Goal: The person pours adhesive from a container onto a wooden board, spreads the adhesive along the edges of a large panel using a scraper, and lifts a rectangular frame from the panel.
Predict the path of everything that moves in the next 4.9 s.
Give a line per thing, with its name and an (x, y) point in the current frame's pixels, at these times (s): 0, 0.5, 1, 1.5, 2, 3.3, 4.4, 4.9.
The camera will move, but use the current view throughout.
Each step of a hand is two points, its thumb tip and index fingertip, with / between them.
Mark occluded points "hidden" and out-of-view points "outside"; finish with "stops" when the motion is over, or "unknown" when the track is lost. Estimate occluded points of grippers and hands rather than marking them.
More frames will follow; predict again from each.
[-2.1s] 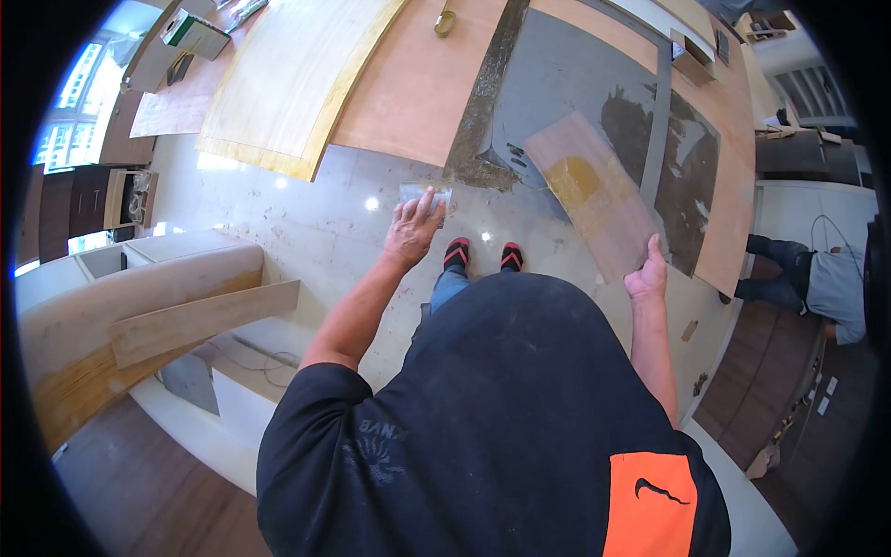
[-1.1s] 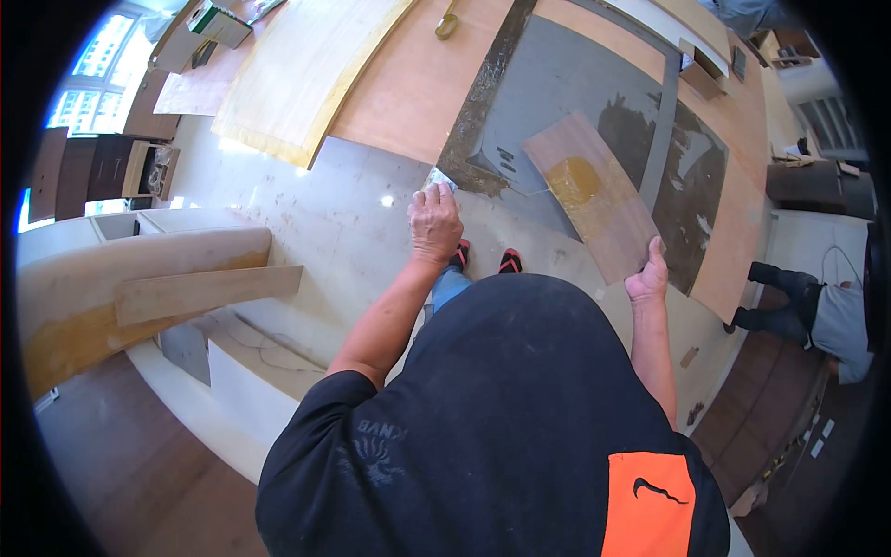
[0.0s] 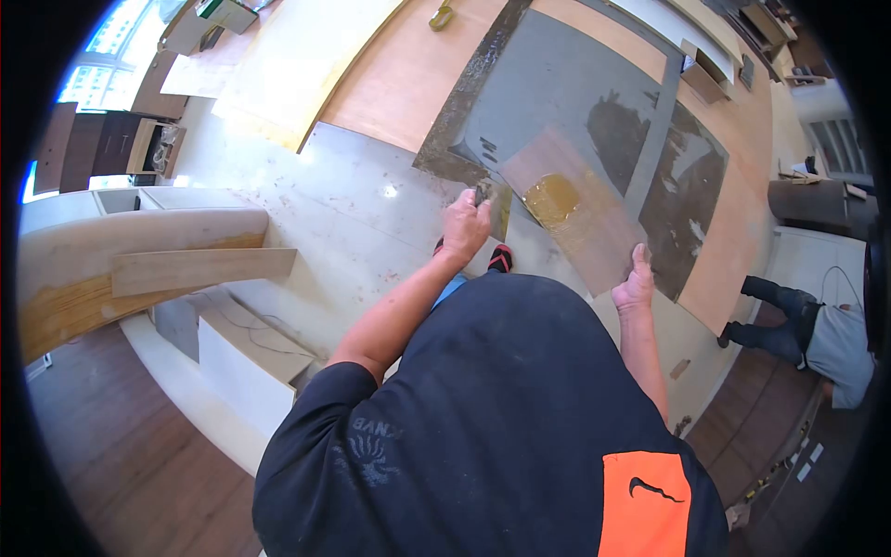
metal scraper: (494, 209) (485, 200) (406, 168) (411, 162) (472, 175) (538, 212) (496, 204) (500, 209)
small wooden board with adhesive: (574, 210) (579, 210) (587, 208) (585, 209) (587, 214) (568, 193) (624, 213) (625, 219)
left hand: (487, 200)/(480, 200) (481, 195)/(473, 194) (398, 164)/(392, 166) (406, 173)/(401, 174) (467, 193)/(468, 191) (517, 236)/(534, 223) (482, 225)/(497, 209) (497, 230)/(509, 214)
right hand: (641, 242)/(627, 232) (640, 254)/(627, 243) (649, 253)/(635, 239) (649, 252)/(635, 237) (650, 259)/(635, 245) (652, 208)/(631, 204) (684, 267)/(669, 253) (683, 274)/(669, 259)

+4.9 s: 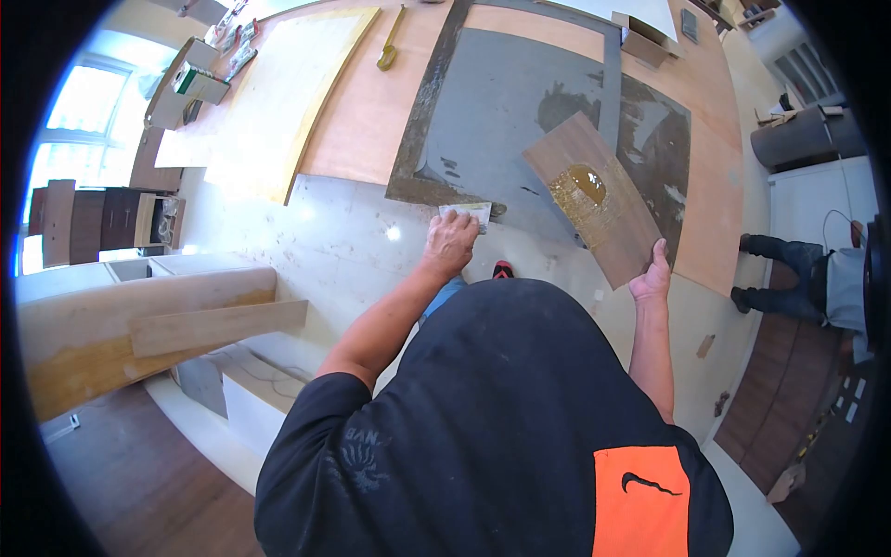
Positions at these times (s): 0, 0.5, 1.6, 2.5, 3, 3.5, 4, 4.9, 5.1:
metal scraper: (466, 217) (475, 220) (474, 206) (447, 206) (433, 210) (471, 216) (487, 211) (421, 204) (433, 190)
small wooden board with adhesive: (593, 199) (596, 202) (586, 198) (576, 200) (577, 202) (581, 207) (588, 216) (561, 263) (553, 271)
left hand: (468, 237)/(476, 220) (468, 247)/(481, 224) (468, 231)/(479, 211) (442, 227)/(451, 208) (430, 224)/(436, 213) (468, 236)/(472, 230) (470, 222)/(483, 215) (409, 210)/(418, 209) (435, 206)/(440, 204)
right hand: (664, 236)/(648, 227) (665, 240)/(649, 230) (658, 235)/(640, 226) (651, 233)/(631, 224) (653, 238)/(633, 228) (652, 247)/(635, 236) (657, 261)/(641, 250) (611, 330)/(601, 312) (599, 340)/(589, 320)

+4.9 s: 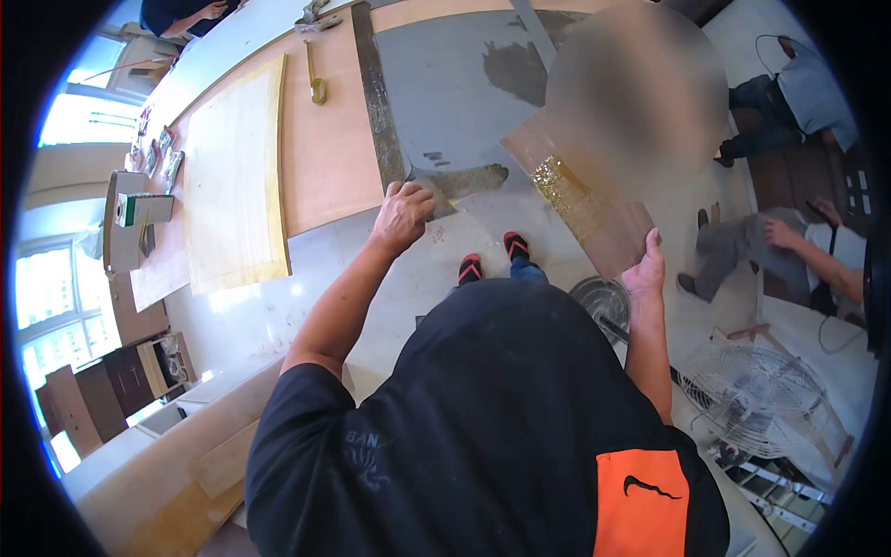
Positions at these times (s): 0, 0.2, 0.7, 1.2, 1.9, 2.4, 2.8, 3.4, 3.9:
metal scraper: (433, 199) (438, 180) (422, 198) (422, 188) (397, 187) (400, 207) (391, 197) (360, 194) (483, 167)
small wooden board with adhesive: (582, 192) (579, 203) (577, 200) (581, 201) (574, 195) (574, 198) (562, 183) (574, 166) (581, 124)
left hand: (424, 211)/(432, 206) (448, 195)/(452, 191) (417, 213)/(429, 200) (425, 201)/(426, 202) (401, 209)/(409, 199) (390, 218)/(401, 209) (381, 215)/(388, 209) (358, 206)/(359, 196) (484, 178)/(478, 173)
right hand: (656, 226)/(636, 218) (651, 240)/(631, 230) (651, 249)/(632, 236) (652, 252)/(634, 238) (642, 243)/(626, 232) (643, 243)/(626, 231) (636, 228)/(618, 217) (649, 203)/(630, 195) (660, 132)/(643, 131)

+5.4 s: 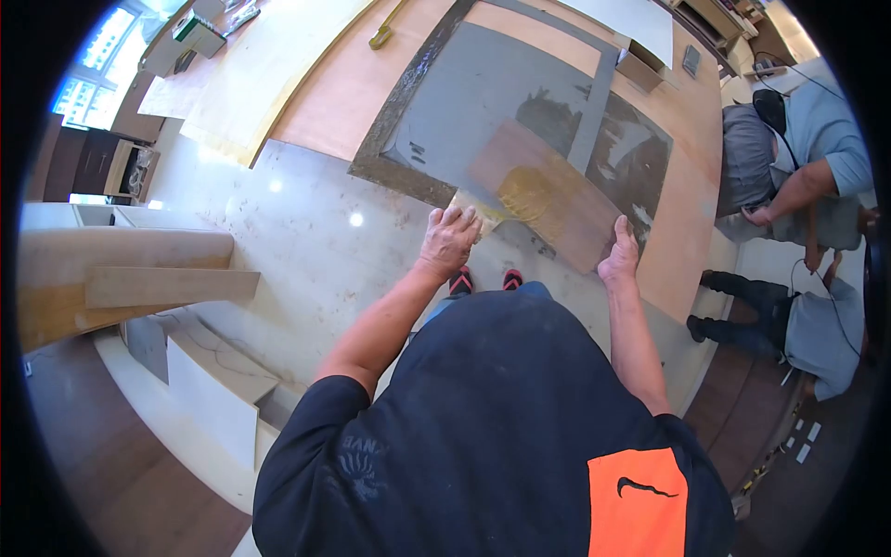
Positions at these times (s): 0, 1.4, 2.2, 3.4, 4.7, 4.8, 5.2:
metal scraper: (475, 213) (475, 208) (456, 212) (460, 217) (448, 230) (446, 234) (464, 198)
small wooden board with adhesive: (546, 196) (573, 219) (561, 225) (568, 225) (562, 219) (562, 220) (531, 218)
left hand: (467, 236)/(479, 219) (470, 229)/(481, 211) (450, 239)/(461, 217) (455, 239)/(465, 221) (449, 255)/(459, 233) (446, 260)/(454, 237) (460, 216)/(470, 200)
right hand: (622, 215)/(611, 210) (642, 252)/(629, 246) (631, 255)/(615, 247) (639, 259)/(624, 252) (635, 250)/(619, 243) (636, 250)/(619, 244) (611, 231)/(601, 225)

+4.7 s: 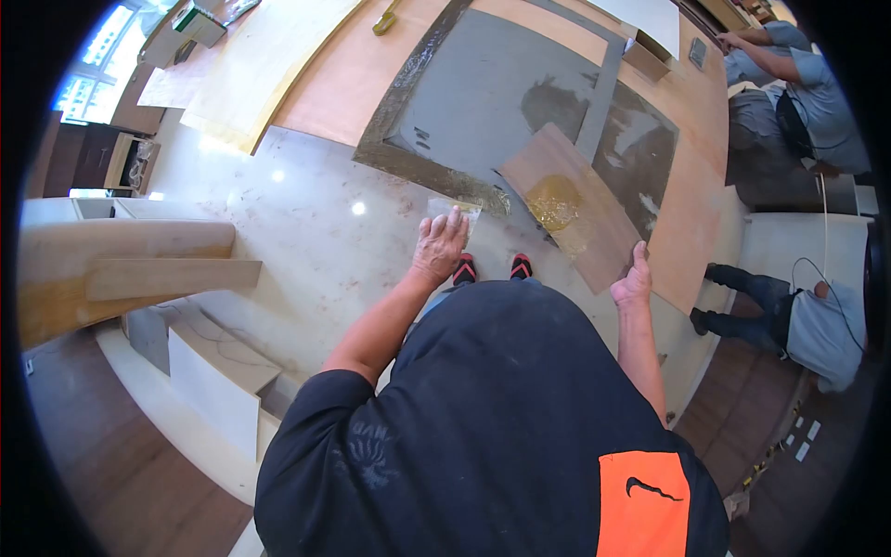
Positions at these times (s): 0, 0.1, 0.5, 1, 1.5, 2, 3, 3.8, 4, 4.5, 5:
metal scraper: (454, 216) (452, 219) (471, 182) (494, 199) (489, 209) (460, 209) (467, 191) (485, 216) (503, 225) (530, 209) (552, 241)
small wooden board with adhesive: (569, 206) (569, 206) (538, 204) (516, 197) (519, 188) (554, 170) (591, 189) (604, 192) (609, 193) (617, 197) (618, 203)
left hand: (455, 241)/(465, 219) (452, 246)/(460, 223) (467, 200)/(477, 184) (485, 215)/(498, 202) (476, 234)/(493, 221) (456, 234)/(470, 217) (468, 196)/(467, 194) (483, 211)/(478, 207) (500, 219)/(493, 213) (529, 223)/(526, 216) (560, 262)/(561, 245)
right hand: (643, 238)/(626, 231) (643, 238)/(627, 232) (619, 219)/(609, 212) (600, 193)/(580, 192) (602, 186)/(580, 187) (638, 200)/(618, 193) (661, 228)/(645, 220) (674, 227)/(657, 221) (679, 225)/(661, 219) (685, 226)/(666, 220) (686, 231)/(667, 224)

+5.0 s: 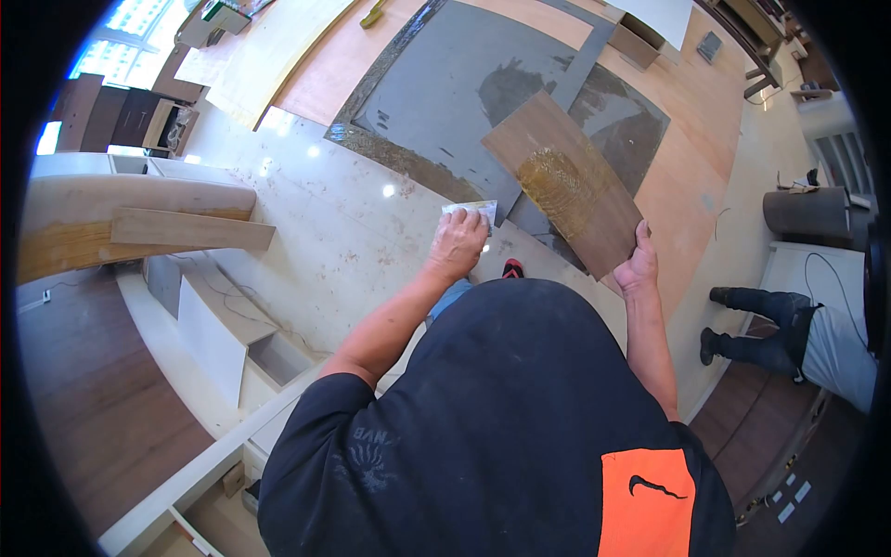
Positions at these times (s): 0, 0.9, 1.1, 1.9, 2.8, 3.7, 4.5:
metal scraper: (473, 214) (447, 192) (423, 186) (433, 188) (454, 202) (436, 180) (487, 204)
small wooden board with adhesive: (562, 182) (559, 181) (559, 180) (565, 175) hidden (576, 193) (589, 194)
left hand: (480, 236)/(483, 220) (455, 213)/(457, 197) (433, 202)/(435, 187) (426, 201)/(430, 189) (468, 224)/(467, 216) (435, 197)/(433, 191) (493, 230)/(494, 221)

